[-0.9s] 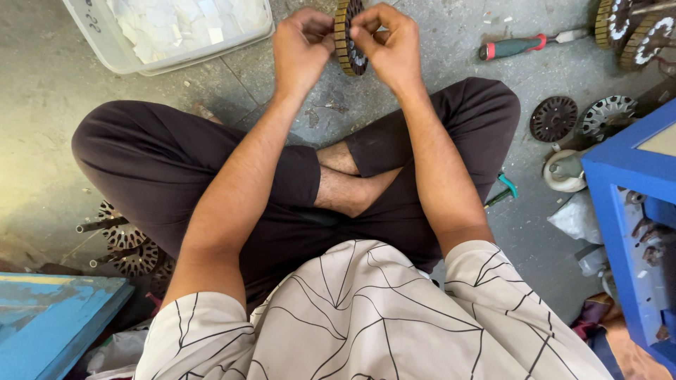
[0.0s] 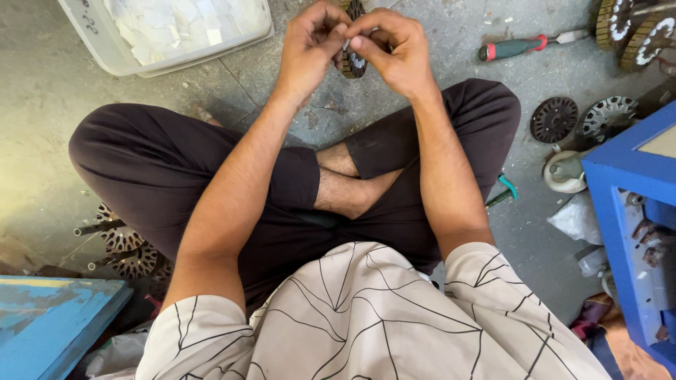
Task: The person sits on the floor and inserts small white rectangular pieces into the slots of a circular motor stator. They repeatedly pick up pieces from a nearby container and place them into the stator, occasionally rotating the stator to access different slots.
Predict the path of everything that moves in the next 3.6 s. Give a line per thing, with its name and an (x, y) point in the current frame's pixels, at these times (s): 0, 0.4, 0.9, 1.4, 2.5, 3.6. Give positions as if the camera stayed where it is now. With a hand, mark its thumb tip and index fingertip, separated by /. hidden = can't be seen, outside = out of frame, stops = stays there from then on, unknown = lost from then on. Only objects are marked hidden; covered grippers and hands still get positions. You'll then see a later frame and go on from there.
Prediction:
small white rectangular piece: (348, 43) (356, 21) (358, 23) (349, 34) (353, 23) (346, 25)
left hand: (347, 25)/(349, 29) (355, 26)/(352, 22) (353, 25)/(350, 24) (341, 39)/(338, 36) (344, 28)/(344, 11) (337, 23)/(343, 10)
right hand: (355, 40)/(354, 33) (365, 21)/(367, 18) (365, 24)/(372, 22) (353, 34)/(352, 23) (357, 36)/(359, 15) (369, 29)/outside

